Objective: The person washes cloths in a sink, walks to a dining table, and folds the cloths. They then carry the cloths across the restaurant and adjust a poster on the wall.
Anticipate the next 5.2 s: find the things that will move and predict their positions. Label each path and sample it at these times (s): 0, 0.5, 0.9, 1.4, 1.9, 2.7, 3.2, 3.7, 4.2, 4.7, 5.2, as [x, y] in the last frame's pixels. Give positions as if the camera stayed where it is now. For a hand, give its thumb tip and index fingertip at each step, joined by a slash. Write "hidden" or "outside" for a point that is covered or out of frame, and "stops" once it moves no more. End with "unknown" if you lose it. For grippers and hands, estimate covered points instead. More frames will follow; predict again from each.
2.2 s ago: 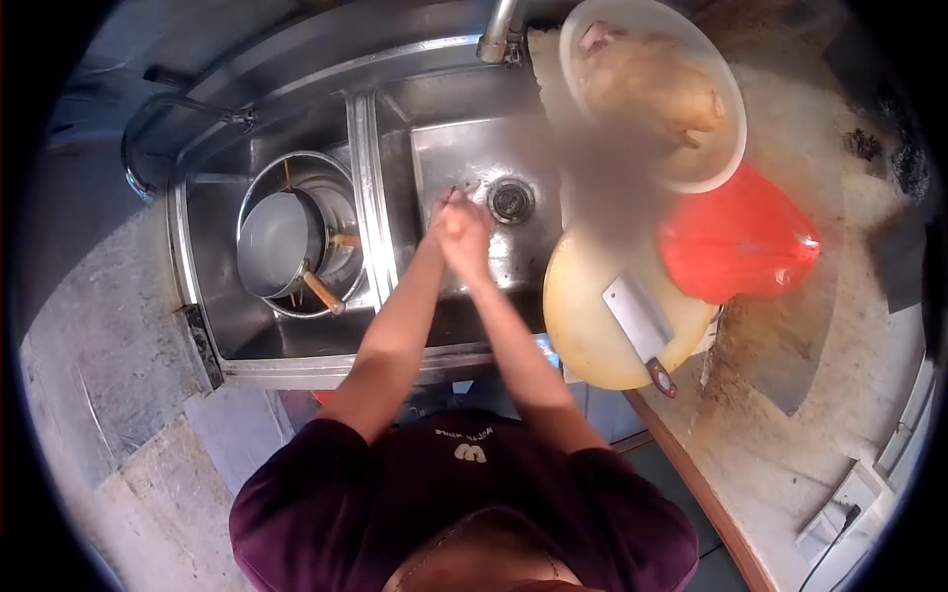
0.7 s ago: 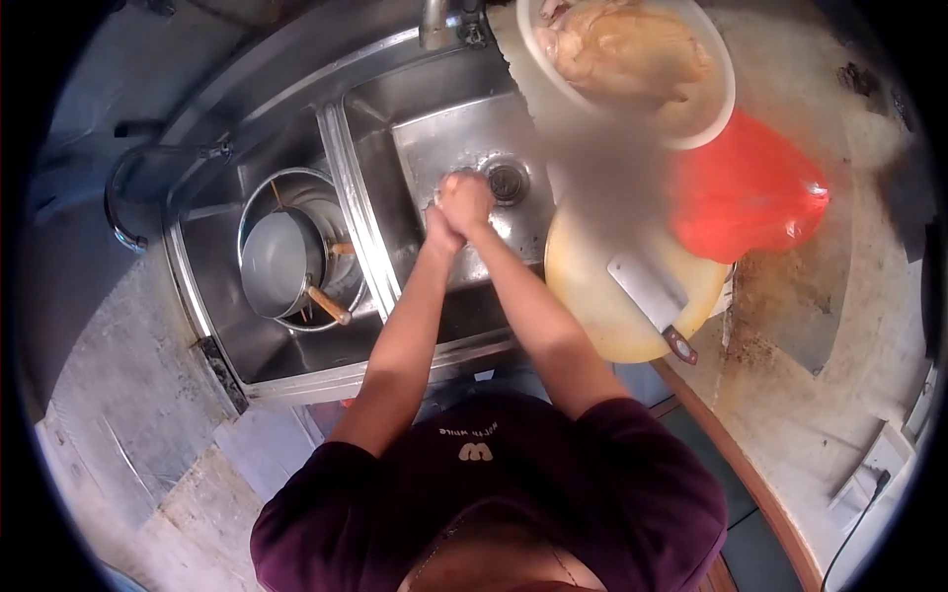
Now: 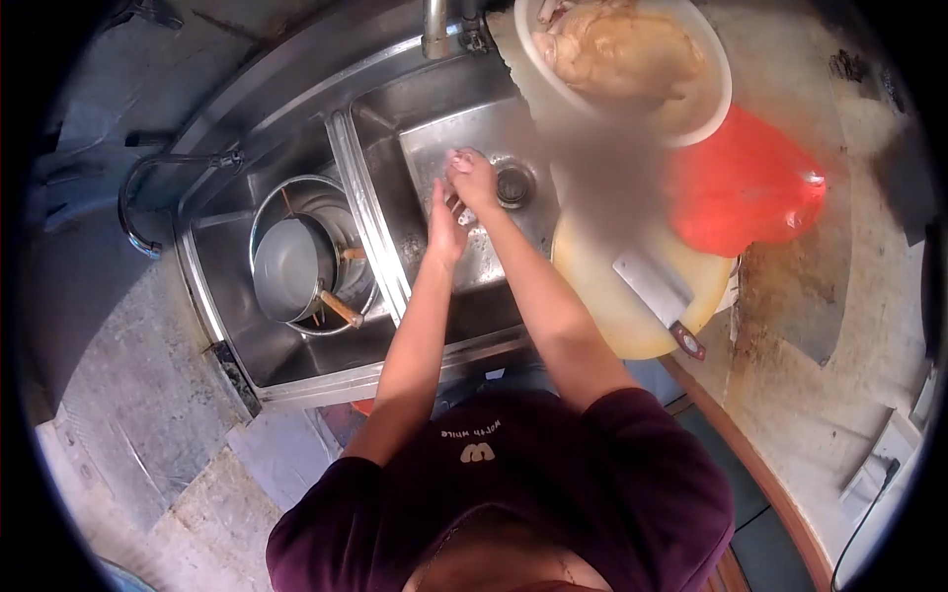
pink cloth: [461, 163] [450, 191] [449, 201] [467, 196] [462, 175] [454, 136] [470, 151] [418, 164] [449, 178] [439, 172] [460, 178]
orange cloth: hidden hidden [463, 226] [445, 198] [441, 179] [433, 144] [433, 160] [434, 175] [472, 183] hidden hidden
left hand: [433, 179]/[456, 185] [440, 188]/[459, 183] [430, 195]/[450, 186] [425, 190]/[448, 183] [437, 194]/[454, 187] [452, 149]/[456, 144] [447, 113]/[442, 111] [395, 160]/[423, 146] [432, 157]/[447, 145] [428, 173]/[425, 163] [428, 147]/[463, 146]
right hand: [448, 168]/[453, 156] [453, 191]/[462, 190] [473, 178]/[482, 177] [434, 250]/[434, 224] [432, 226]/[443, 205] [468, 36]/[472, 42] [465, 118]/[456, 127] [422, 149]/[424, 152] [448, 159]/[456, 158] [394, 136]/[408, 152] [449, 154]/[442, 140]

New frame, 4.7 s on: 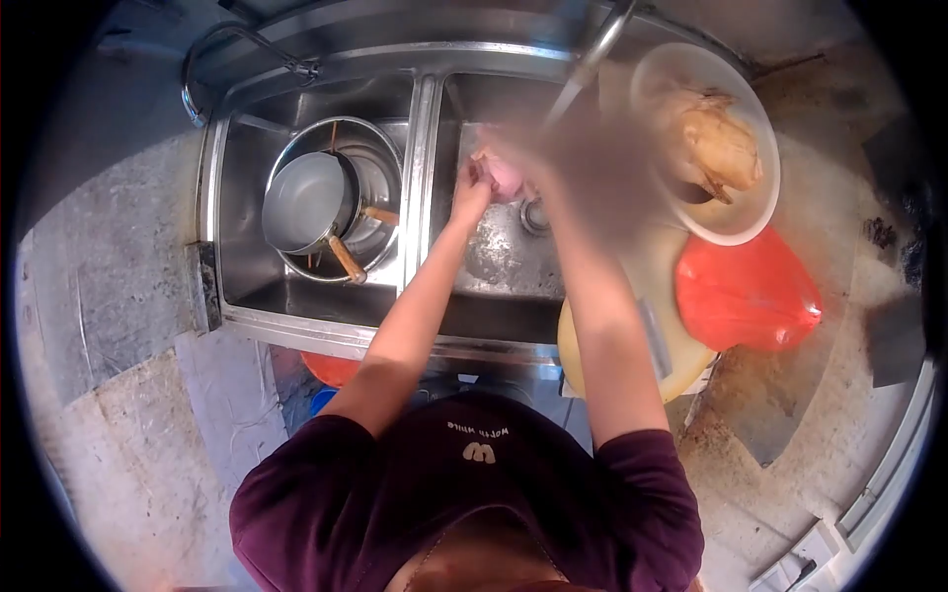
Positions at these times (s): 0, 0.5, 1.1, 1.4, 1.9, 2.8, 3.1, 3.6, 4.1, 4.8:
pink cloth: [502, 175] [519, 189] [531, 203] [510, 191] [490, 184] hidden hidden [503, 179] [497, 161] [506, 181]
orange cloth: hidden hidden hidden hidden hidden hidden hidden [468, 229] [476, 202] [486, 172]
left hand: [489, 171]/[487, 160] [504, 148]/[530, 162] [522, 199]/[514, 201] [491, 183]/[486, 186] [478, 180]/[473, 181] [552, 158]/[550, 159] [486, 141]/[470, 135] [484, 172]/[499, 167] [490, 168]/[497, 178] [498, 150]/[513, 151]
right hand: [484, 125]/[485, 144] [524, 164]/[520, 148] [543, 182]/[541, 174] [519, 162]/[517, 169] [510, 137]/[503, 138] [518, 177]/[531, 146] [514, 137]/[510, 107] [465, 231]/[469, 207] [497, 133]/[495, 127] [488, 179]/[501, 172]

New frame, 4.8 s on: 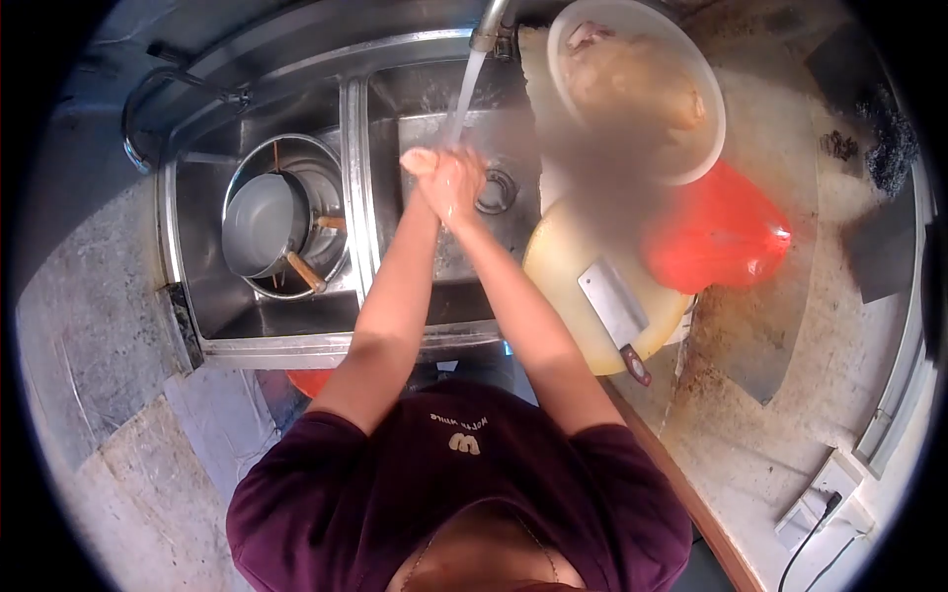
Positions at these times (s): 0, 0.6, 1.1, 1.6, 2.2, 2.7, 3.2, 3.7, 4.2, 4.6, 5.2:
pink cloth: [444, 165] [455, 181] [485, 179] [470, 173] hidden hidden hidden hidden hidden hidden [217, 235]
orange cloth: [421, 160] [474, 181] [515, 201] [492, 204] [455, 173] hidden hidden hidden [473, 166] [381, 193] [238, 255]
left hand: [431, 137]/[446, 135] [449, 165]/[442, 148] [475, 148]/[476, 146] [473, 135]/[481, 131] [441, 148]/[448, 168] [458, 123]/[456, 131] [454, 105]/[448, 117] [429, 125]/[400, 126] [449, 125]/[462, 130] [432, 128]/[418, 110] [206, 243]/[202, 224]
right hand: [421, 165]/[433, 156] [438, 135]/[440, 140] [504, 153]/[500, 169] [497, 151]/[489, 170] [443, 99]/[449, 94] [471, 148]/[481, 109] [425, 150]/[430, 134] [442, 124]/[450, 112] [491, 69]/[507, 73] [494, 45]/[504, 57] [429, 52]/[396, 68]

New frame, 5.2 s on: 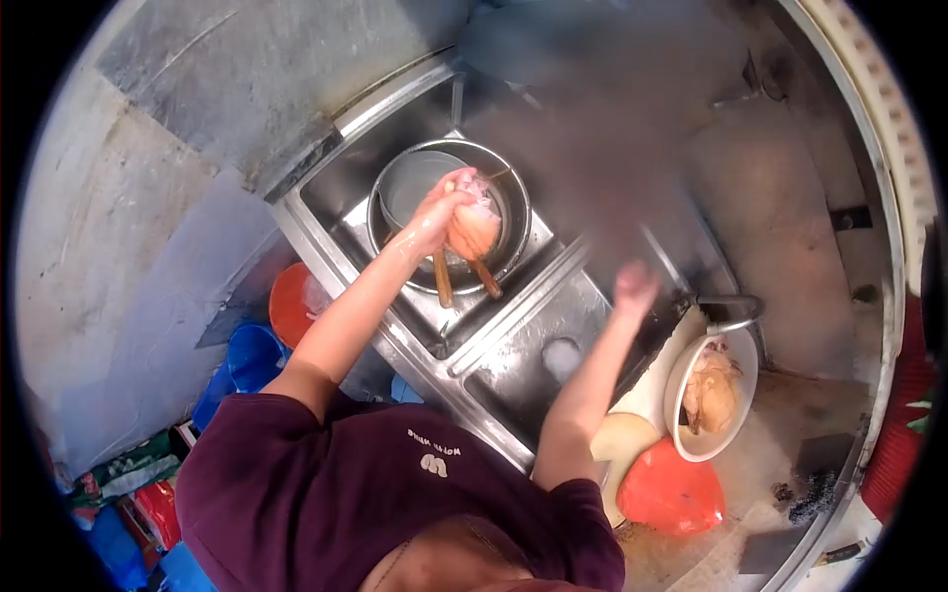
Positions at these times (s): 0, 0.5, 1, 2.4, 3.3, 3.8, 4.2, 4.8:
pink cloth: [480, 200] [449, 172] hidden [456, 164] [507, 203] [444, 149] [480, 148] [440, 161]
orange cloth: [472, 232] [443, 206] hidden hidden [500, 226] [477, 115] [481, 135] [487, 165]
left hand: [471, 193]/[475, 173] [453, 180]/[454, 158] [499, 154]/[489, 153] [430, 124]/[454, 149] [519, 136]/[525, 138] [413, 138]/[426, 141] [477, 140]/[494, 142] [418, 131]/[429, 134]
right hand: [660, 270]/[642, 259] [567, 134]/[551, 135] [492, 153]/[482, 156] [472, 140]/[477, 146] [515, 218]/[513, 201] [475, 113]/[478, 115] [448, 183]/[453, 163] [486, 148]/[486, 155]

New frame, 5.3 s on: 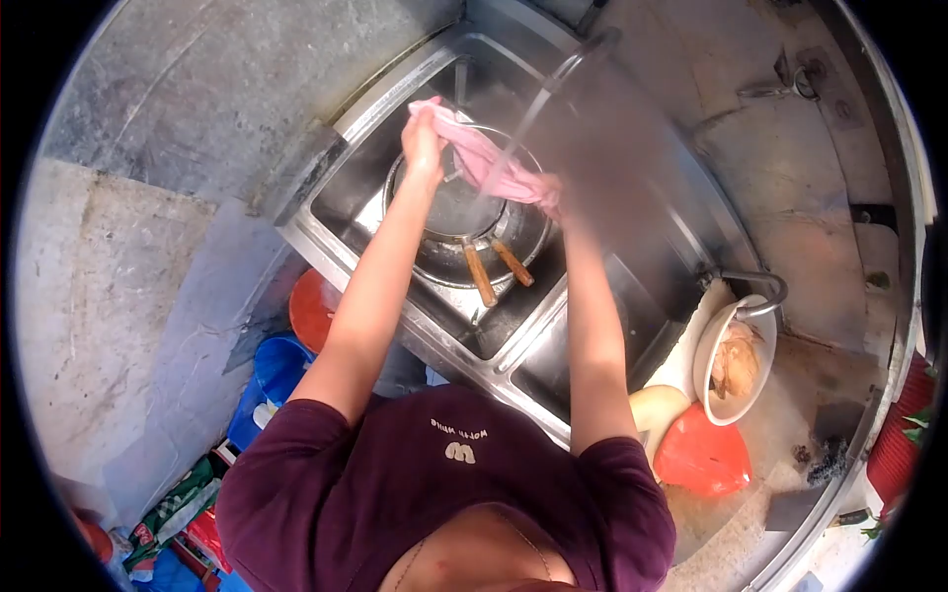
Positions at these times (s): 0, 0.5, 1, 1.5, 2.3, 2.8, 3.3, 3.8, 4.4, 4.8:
pink cloth: [480, 158] [496, 176] [502, 187] [501, 162] [501, 173] [501, 180] [509, 173] [493, 189] [475, 176] [486, 207]
orange cloth: [550, 197] [525, 191] [551, 182] [536, 179] [515, 175] [519, 170] [523, 165] [517, 182] [510, 200] [505, 214]
left hand: [428, 107]/[437, 97] [546, 131]/[541, 138] [542, 111]/[539, 113] [550, 106]/[537, 128] [487, 132]/[509, 142] [513, 128]/[512, 118] [526, 147]/[521, 136] [513, 164]/[516, 153] [489, 189]/[489, 180] [503, 179]/[501, 171]
right hand: [555, 168]/[552, 172] [561, 151]/[554, 148] [563, 186]/[577, 153] [481, 172]/[517, 133] [508, 182]/[522, 155] [504, 150]/[513, 136] [570, 122]/[588, 118] [573, 122]/[569, 135] [455, 224]/[461, 203] [523, 204]/[505, 196]

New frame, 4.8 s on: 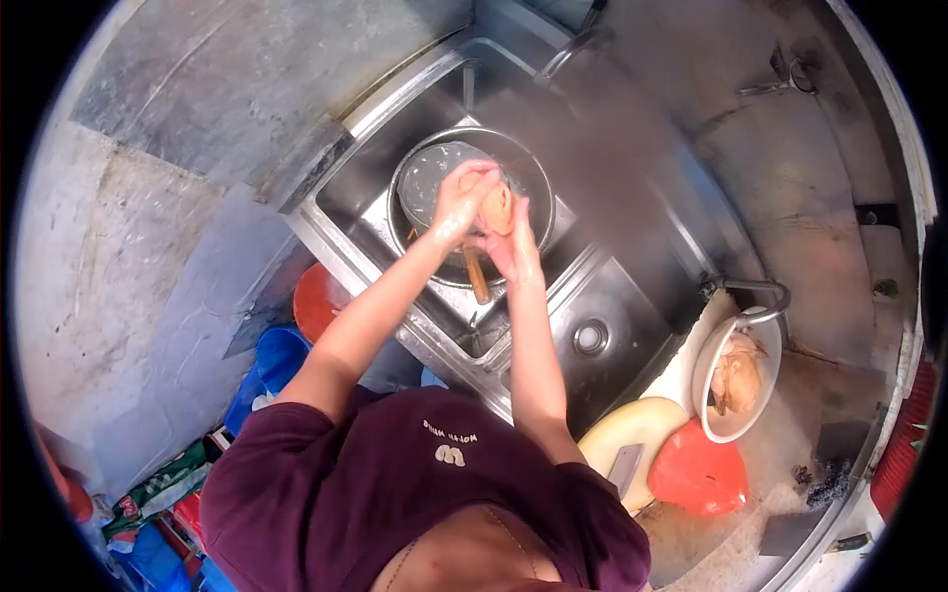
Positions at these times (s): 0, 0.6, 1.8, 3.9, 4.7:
pink cloth: [477, 200] [527, 197] hidden [543, 287] [269, 482]
orange cloth: [496, 207] hidden hidden [548, 297] [289, 491]
left hand: [495, 172]/[494, 165] [571, 174]/[523, 179] [456, 92]/[438, 100] [503, 307]/[491, 293] [278, 498]/[268, 488]
right hand: [515, 198]/[499, 191] [463, 249]/[467, 242] [349, 128]/[363, 99] [574, 283]/[573, 274] [275, 479]/[251, 445]

